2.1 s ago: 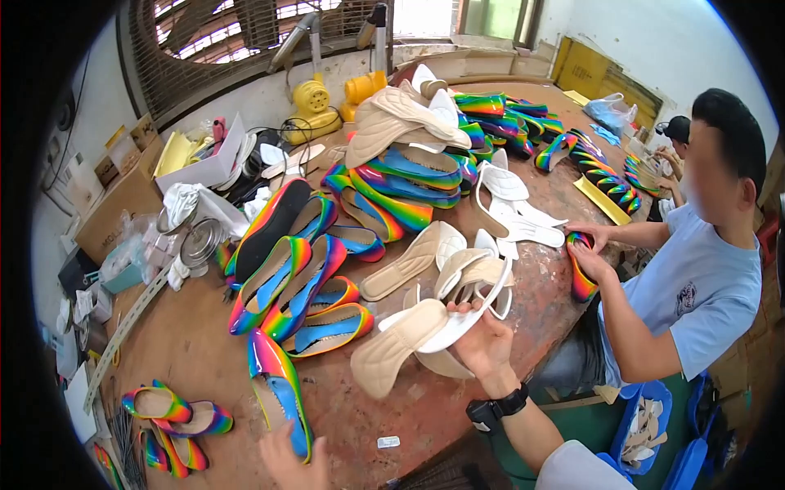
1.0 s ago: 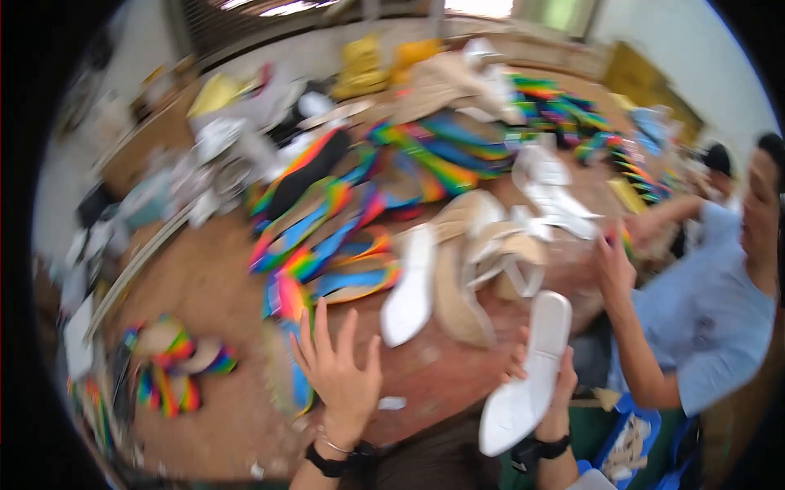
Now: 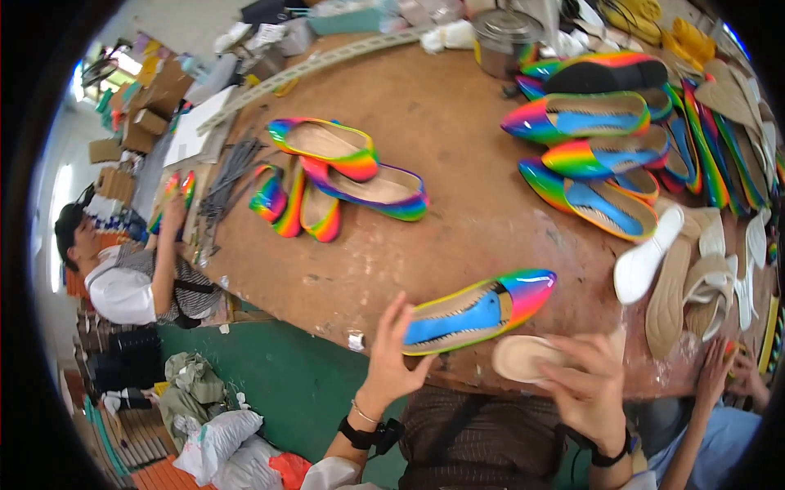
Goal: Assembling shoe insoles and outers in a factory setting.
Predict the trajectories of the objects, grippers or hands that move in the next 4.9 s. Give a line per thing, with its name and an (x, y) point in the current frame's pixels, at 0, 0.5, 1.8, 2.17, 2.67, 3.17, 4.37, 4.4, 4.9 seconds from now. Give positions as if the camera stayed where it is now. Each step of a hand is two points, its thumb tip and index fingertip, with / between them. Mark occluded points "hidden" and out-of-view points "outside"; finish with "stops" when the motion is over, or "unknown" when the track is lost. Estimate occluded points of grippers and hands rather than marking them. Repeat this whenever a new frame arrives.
rainbow flat shoe: (478, 312) (472, 302) (474, 305) (477, 301) (493, 308) (496, 303) stops
beige and white insole: (546, 360) (495, 329) (498, 329) (492, 307) (492, 305) (497, 304) (501, 321) (505, 318) (491, 341)
left hand: (433, 354)/(413, 305) (452, 375)/(363, 321) (428, 349)/(423, 319) (423, 350)/(421, 337) (501, 335)/(470, 301) (487, 310)/(477, 301) (508, 379)/(466, 331) (508, 381)/(470, 332) (509, 375)/(472, 326)
right hand: (545, 386)/(542, 362) (452, 366)/(440, 344) (439, 365)/(429, 352) (463, 359)/(451, 345) (486, 359)/(525, 306) (498, 310)/(531, 302) (488, 340)/(491, 294) (486, 348)/(490, 301) (489, 296)/(497, 260)

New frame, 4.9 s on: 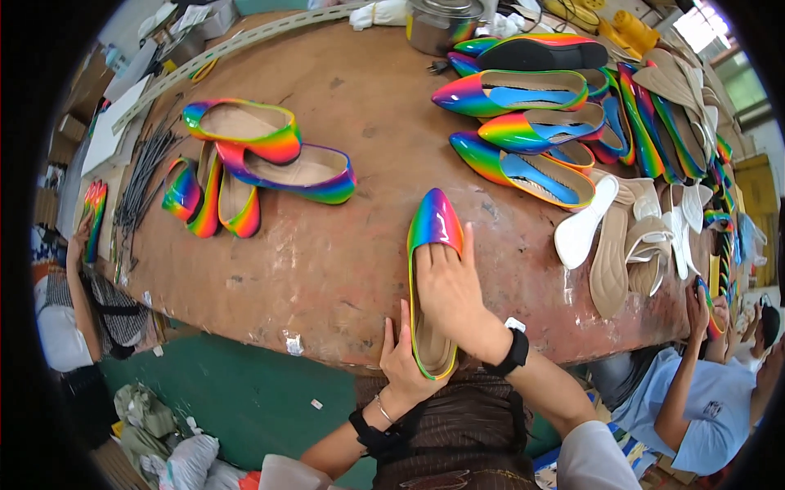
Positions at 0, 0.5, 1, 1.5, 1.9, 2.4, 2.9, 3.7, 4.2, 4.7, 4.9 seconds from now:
rainbow flat shoe: (434, 279) (365, 277) (286, 175) stops
beige and white insole: (430, 321) (364, 292) (329, 244) (287, 178) stops
rainbow flat shoe: (524, 171) (524, 171) (524, 171) (509, 231) (412, 334) (410, 328) (415, 338) (421, 331) (421, 331) (433, 328) (431, 331)
beige and white insole: (585, 222) (585, 222) (568, 240) (613, 286) (550, 300) (458, 329) (484, 323) (448, 339) stops
left hand: (459, 352)/(412, 309) (376, 353)/(340, 343) (350, 150)/(321, 113) (541, 294)/(522, 278) (356, 363)/(353, 348) (395, 377)/(323, 311) (96, 237)/(93, 227) (399, 383)/(324, 304) (400, 381)/(329, 307) (370, 345)/(371, 319) (355, 342)/(361, 324)
right hand: (423, 275)/(427, 236) (501, 273)/(488, 248) (560, 248)/(592, 226) (635, 274)/(616, 251) (552, 324)/(546, 293) (413, 366)/(398, 345) (507, 351)/(502, 328) (404, 361)/(394, 345) (399, 356)/(384, 338) (382, 364)/(363, 344) (393, 365)/(380, 345)

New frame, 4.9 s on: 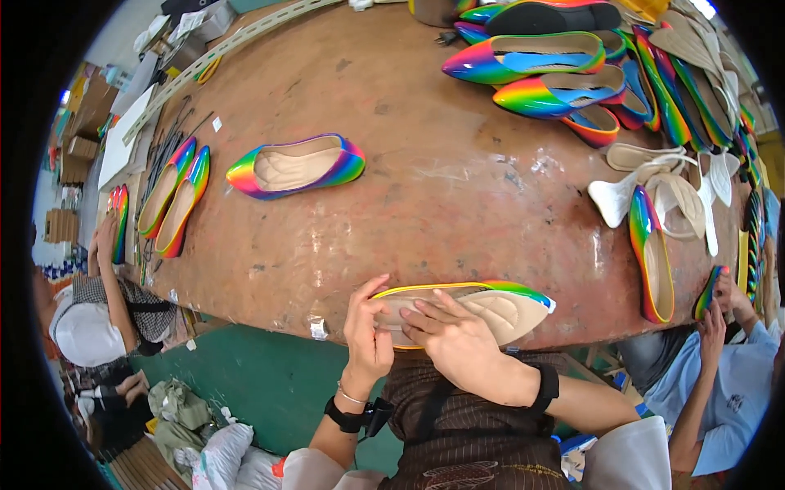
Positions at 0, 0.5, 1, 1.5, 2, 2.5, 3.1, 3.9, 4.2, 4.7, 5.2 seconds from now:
rainbow flat shoe: (460, 309) (475, 283) (473, 279) (476, 270) (475, 274) (483, 273) (481, 272) (473, 271) (464, 267) (466, 239) (210, 172)
beige and white insole: (472, 316) (482, 276) (478, 276) (489, 311) (469, 301) (485, 316) (472, 304) (467, 310) (462, 285) (461, 261) (208, 200)
rainbow flat shoe: (651, 255) (651, 255) (651, 255) (651, 255) (651, 255) (651, 255) (651, 255) (651, 255) (651, 255) (528, 264) (283, 179)
left hand: (381, 323)/(387, 304) (471, 320)/(434, 285) (467, 283)/(446, 286) (490, 360)/(439, 294) (490, 352)/(435, 315) (487, 356)/(445, 313) (494, 352)/(446, 298) (483, 346)/(446, 296) (473, 345)/(449, 301) (500, 308)/(482, 249) (250, 237)/(227, 195)
right hand: (421, 346)/(408, 325) (481, 323)/(520, 264) (480, 292)/(514, 262) (483, 343)/(489, 322) (480, 282)/(469, 243) (488, 359)/(481, 318) (475, 276)/(481, 229) (463, 252)/(469, 236) (568, 298)/(571, 275) (542, 341)/(550, 337) (599, 218)/(608, 217)

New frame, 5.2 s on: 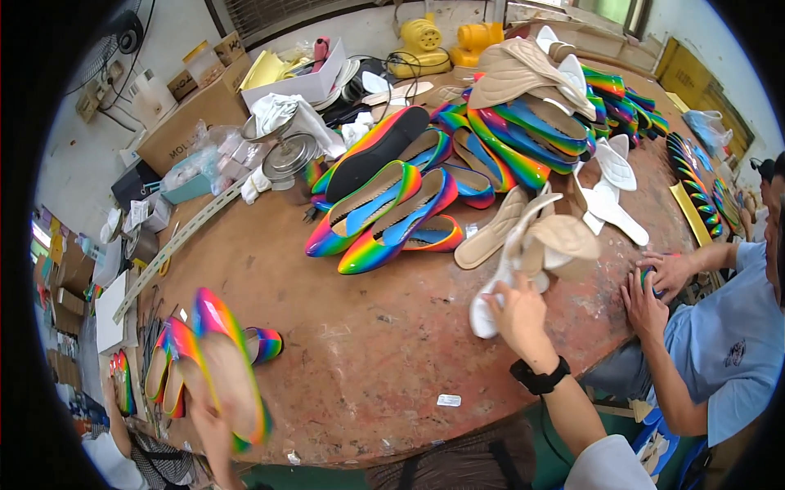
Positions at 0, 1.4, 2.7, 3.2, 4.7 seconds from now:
rainbow flat shoe: (188, 361) (204, 332) stops
beige and white insole: (193, 380) (196, 324) stops
rainbow flat shoe: (231, 365) (194, 366) stops
rainbow flat shoe: (399, 223) (367, 411) (346, 413) (352, 414) (378, 387)
beige and white insole: (500, 284) (431, 401) (359, 417) (362, 416) (372, 402)
left hand: (226, 402)/(203, 377) (348, 461)/(343, 454) (364, 467)/(282, 432) (322, 444)/(318, 438) (416, 452)/(407, 430)
right hand: (486, 301)/(497, 294) (449, 407)/(431, 380) (352, 449)/(333, 439) (365, 445)/(352, 436) (390, 408)/(365, 378)

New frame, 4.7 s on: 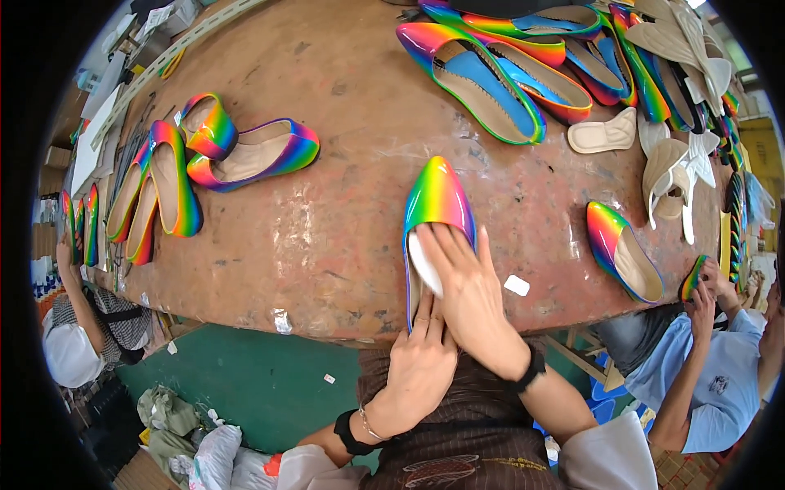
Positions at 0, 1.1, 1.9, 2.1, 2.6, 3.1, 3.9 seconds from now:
rainbow flat shoe: (438, 245) (437, 245) (431, 240) (450, 232) (407, 238) (148, 172) (154, 171)
beige and white insole: (428, 263) (429, 261) (429, 254) (440, 244) (399, 251) (291, 222) (147, 182)
rainbow flat shoe: (624, 251) (624, 251) (624, 251) (612, 249) (473, 251) (183, 147) (234, 146)
rainbow flat shoe: (473, 83) (473, 83) (473, 83) (473, 83) (473, 83) (473, 83) (432, 271)
beige and white insole: (602, 132) (602, 132) (602, 132) (602, 132) (602, 132) (629, 141) (611, 263)
left hand: (449, 344)/(447, 313) (455, 338)/(451, 319) (468, 336)/(441, 291) (511, 295)/(472, 221) (438, 271)/(436, 223) (176, 152)/(171, 136) (381, 334)/(369, 333)
right hand: (440, 278)/(424, 228) (431, 278)/(428, 226) (497, 275)/(479, 243) (645, 286)/(653, 264) (600, 185)/(599, 154) (639, 160)/(643, 145) (633, 255)/(598, 242)

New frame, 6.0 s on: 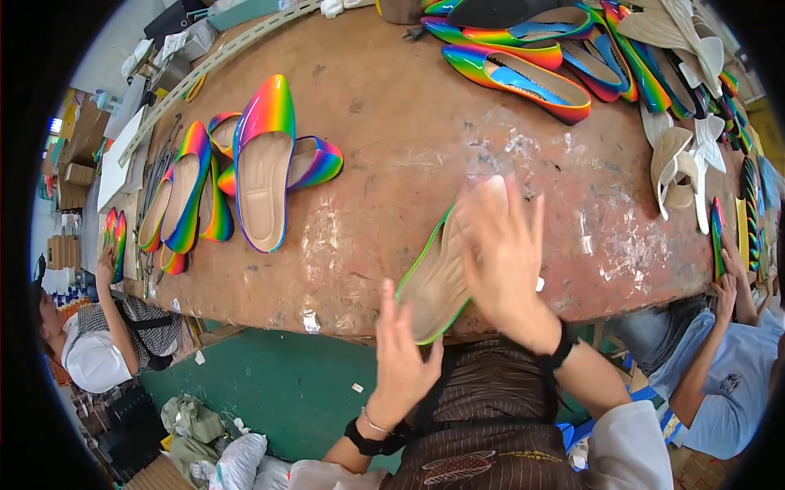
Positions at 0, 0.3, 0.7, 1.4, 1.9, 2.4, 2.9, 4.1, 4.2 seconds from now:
rainbow flat shoe: (439, 272) (478, 244) (473, 245) (474, 244) (476, 241) (502, 232) (477, 216) (227, 119) (227, 119)
beige and white insole: (451, 260) (480, 300) (465, 265) (464, 261) (464, 283) (476, 253) (423, 241) hidden hidden
rainbow flat shoe: (718, 239) (718, 239) (718, 239) (718, 239) (718, 239) (628, 248) (520, 256) (279, 155) (279, 155)
rainbow flat shoe: (518, 82) (518, 82) (518, 82) (518, 82) (518, 82) (518, 82) (518, 82) (475, 185) (449, 220)
beige and white insole: hidden hidden hidden hidden hidden hidden hidden (626, 253) (602, 267)
left hand: (434, 332)/(415, 303) (487, 345)/(475, 321) (488, 351)/(474, 313) (487, 350)/(474, 330) (488, 348)/(479, 317) (515, 318)/(487, 293) (447, 277)/(435, 256) (475, 260)/(461, 240) (441, 289)/(425, 274)
right hand: (462, 254)/(462, 227) (480, 306)/(487, 286) (478, 266)/(466, 228) (477, 271)/(478, 222) (462, 239)/(464, 222) (659, 279)/(663, 259) (634, 206)/(632, 206) (637, 230)/(620, 204) (614, 230)/(587, 212)

